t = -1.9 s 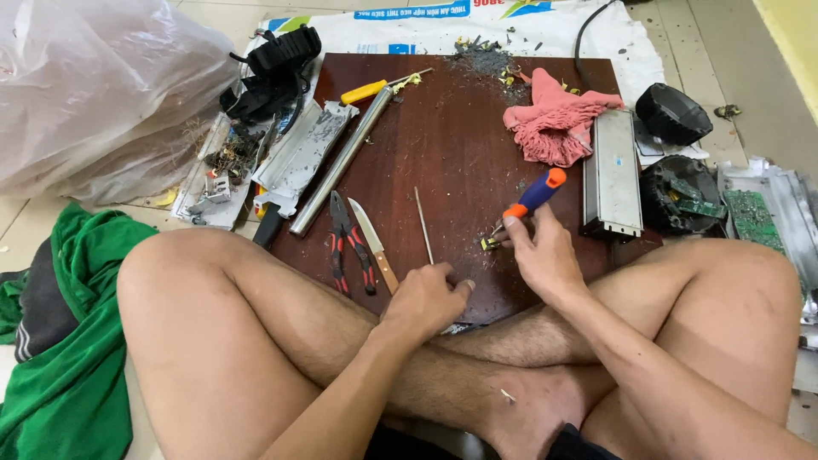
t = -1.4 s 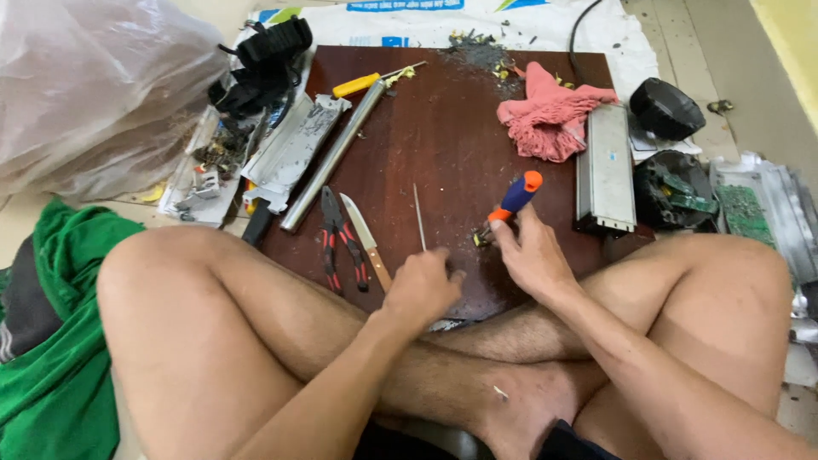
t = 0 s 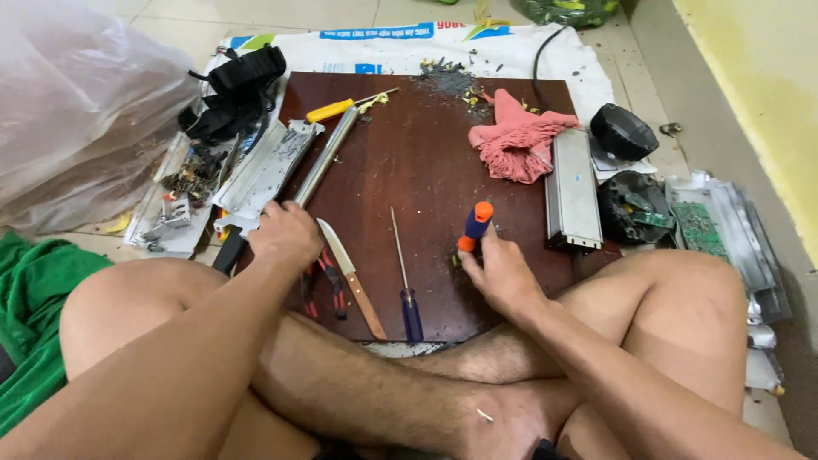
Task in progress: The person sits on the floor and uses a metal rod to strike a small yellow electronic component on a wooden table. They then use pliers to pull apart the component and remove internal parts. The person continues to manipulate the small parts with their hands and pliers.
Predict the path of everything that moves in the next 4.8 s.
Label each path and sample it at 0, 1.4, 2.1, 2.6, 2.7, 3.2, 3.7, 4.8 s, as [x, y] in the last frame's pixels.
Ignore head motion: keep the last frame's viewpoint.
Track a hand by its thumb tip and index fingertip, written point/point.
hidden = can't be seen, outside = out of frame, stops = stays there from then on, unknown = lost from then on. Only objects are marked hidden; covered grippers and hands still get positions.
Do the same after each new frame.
silver metal rod: [318, 170] [439, 196] [456, 194] [461, 188] [466, 199] [427, 208] [418, 221] [403, 230]
orange and blue screwdriver: [474, 230] [471, 230] [470, 236] [469, 234] [468, 235] [503, 203] [529, 227] [517, 230]
left hand: [305, 225]/[284, 204] [390, 250]/[371, 244] [394, 270]/[372, 259] [399, 265]/[375, 255] [400, 280]/[378, 272] [384, 275]/[368, 270] [405, 258]/[384, 247] [454, 282]/[436, 264]
right hand: [464, 253]/[473, 235] [463, 253]/[471, 231] [462, 257]/[468, 238] [461, 259]/[468, 242] [459, 257]/[463, 237] [496, 235]/[510, 225] [497, 244]/[511, 242] [484, 248]/[496, 250]

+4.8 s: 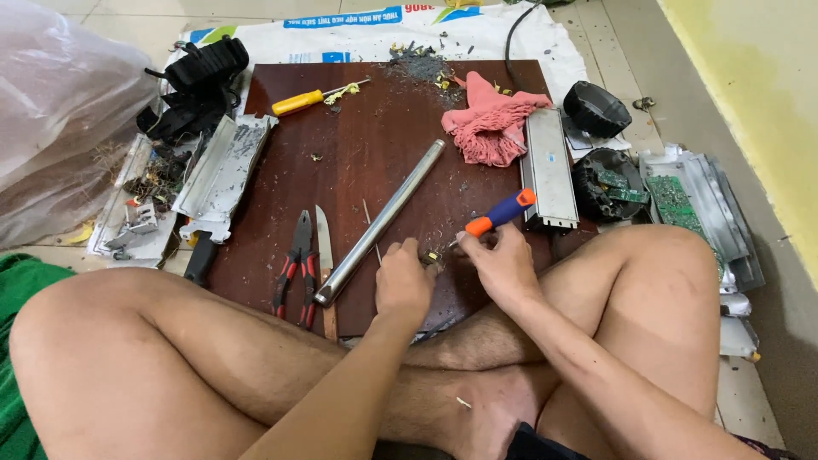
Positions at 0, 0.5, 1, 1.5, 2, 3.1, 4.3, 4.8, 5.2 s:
silver metal rod: [381, 222] [381, 222] [381, 222] [382, 209] [425, 199] [434, 199] [374, 199] [367, 217] [367, 217]
orange and blue screwdriver: [496, 215] [465, 223] [455, 221] [452, 220] [445, 221] [448, 235] [476, 232] [438, 250] [405, 266]
left hand: [436, 271]/[417, 254] [434, 273]/[420, 257] [423, 269]/[421, 249] [379, 238]/[357, 247] [392, 252]/[353, 273] [408, 257]/[369, 279] [371, 224]/[345, 228] [462, 238]/[434, 241] [414, 273]/[398, 274]
right hand: [463, 234]/[476, 236] [440, 243]/[458, 236] [435, 245]/[456, 232] [437, 246]/[453, 233] [433, 245]/[446, 225] [429, 255]/[450, 244] [450, 250]/[462, 237] [446, 276]/[444, 233] [439, 247]/[444, 259]

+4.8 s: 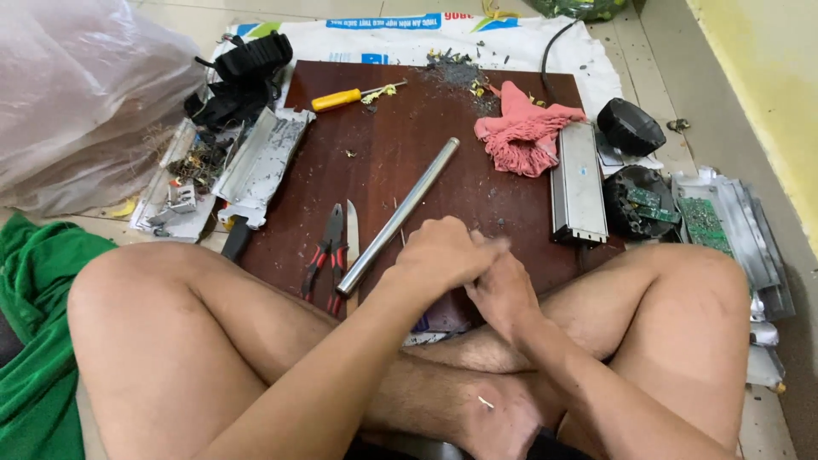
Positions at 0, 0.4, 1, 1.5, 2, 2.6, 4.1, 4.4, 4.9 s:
orange and blue screwdriver: [463, 253] [430, 266] [427, 280] [430, 280] [432, 271] hidden [444, 261] hidden hidden
left hand: [491, 242]/[461, 244] [439, 273]/[422, 273] [442, 279]/[425, 281] [439, 275]/[426, 283] [438, 279]/[421, 276] [455, 270]/[425, 264] [435, 263]/[429, 257] [445, 256]/[432, 245] [448, 252]/[448, 246]
right hand: [469, 279]/[470, 237] [464, 251]/[467, 263] [458, 260]/[475, 261] [471, 246]/[468, 267] [462, 263]/[472, 265] [460, 267]/[469, 268] [465, 269]/[467, 256] stops

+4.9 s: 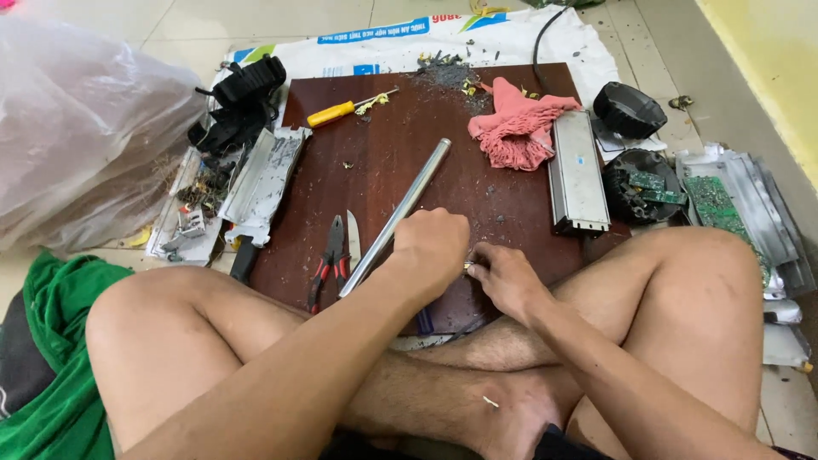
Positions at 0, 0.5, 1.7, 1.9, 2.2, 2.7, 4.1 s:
orange and blue screwdriver: hidden hidden hidden hidden hidden [451, 247] [467, 227]
left hand: [448, 252]/[448, 246] [441, 248]/[443, 242] [479, 250]/[483, 236] [464, 263]/[457, 231] [459, 261]/[449, 242] [440, 243]/[442, 228] [389, 252]/[377, 238]
right hand: [471, 267]/[474, 250] [470, 267]/[475, 247] [467, 259]/[464, 253] [476, 273]/[481, 261] [473, 268]/[476, 254] [470, 262]/[474, 250] [463, 253]/[467, 235]

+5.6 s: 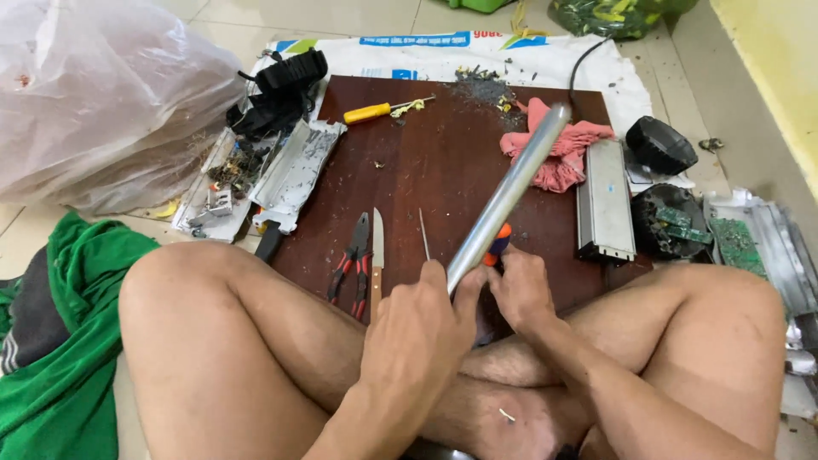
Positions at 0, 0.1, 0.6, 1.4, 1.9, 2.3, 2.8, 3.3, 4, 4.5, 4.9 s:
silver metal rod: [496, 215] [502, 216] [491, 213] [425, 229] [422, 222] stops
orange and blue screwdriver: [497, 247] [499, 247] [496, 244] [469, 275] [475, 286] [462, 296] [469, 287] [453, 273] [496, 315] stops
small yellow electronic component: hidden hidden hidden hidden [508, 261] [495, 276] [504, 264] [509, 263] [502, 269] [508, 260] [489, 281]
left hand: [476, 278]/[438, 304] [478, 285]/[438, 304] [472, 269]/[435, 291] [481, 280]/[446, 278] [482, 289]/[463, 289] [468, 293]/[457, 300] [477, 280]/[464, 296] [460, 275]/[443, 273] [492, 271]/[493, 271] [493, 264]/[500, 264] [477, 278]/[477, 278]
right hand: [488, 266]/[494, 253] [487, 265]/[494, 254] [486, 266]/[495, 257] [486, 297]/[474, 270] [495, 255]/[504, 265] [499, 255]/[504, 271] [515, 243]/[517, 273] [521, 255]/[519, 261] [516, 264]/[508, 268] [526, 257]/[515, 257] [495, 273]/[489, 287]

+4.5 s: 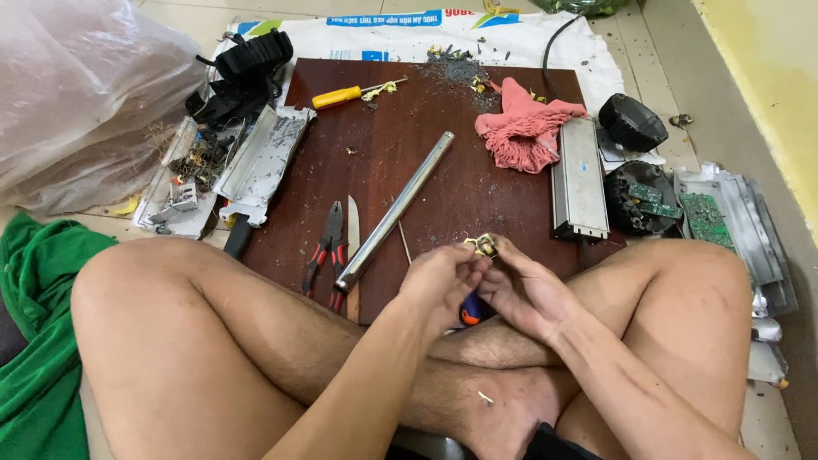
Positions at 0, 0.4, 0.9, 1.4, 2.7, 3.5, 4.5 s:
small yellow electronic component: [484, 245] [466, 268] [486, 267] [486, 265] [499, 235] [475, 258] [443, 243]
strip of yellow tape: hidden hidden [460, 255] [461, 256] [461, 254] [484, 290] [498, 282]
left hand: [469, 250]/[476, 250] [453, 265]/[454, 265] [445, 255]/[452, 256] [443, 258]/[453, 257] [439, 253]/[447, 255] [472, 271]/[466, 249] [431, 240]/[446, 251]
right hand: [501, 242]/[490, 242] [472, 260]/[466, 274] [493, 257]/[474, 258] [488, 255]/[480, 269] [506, 240]/[498, 238] [485, 255]/[484, 265] [504, 244]/[481, 242]

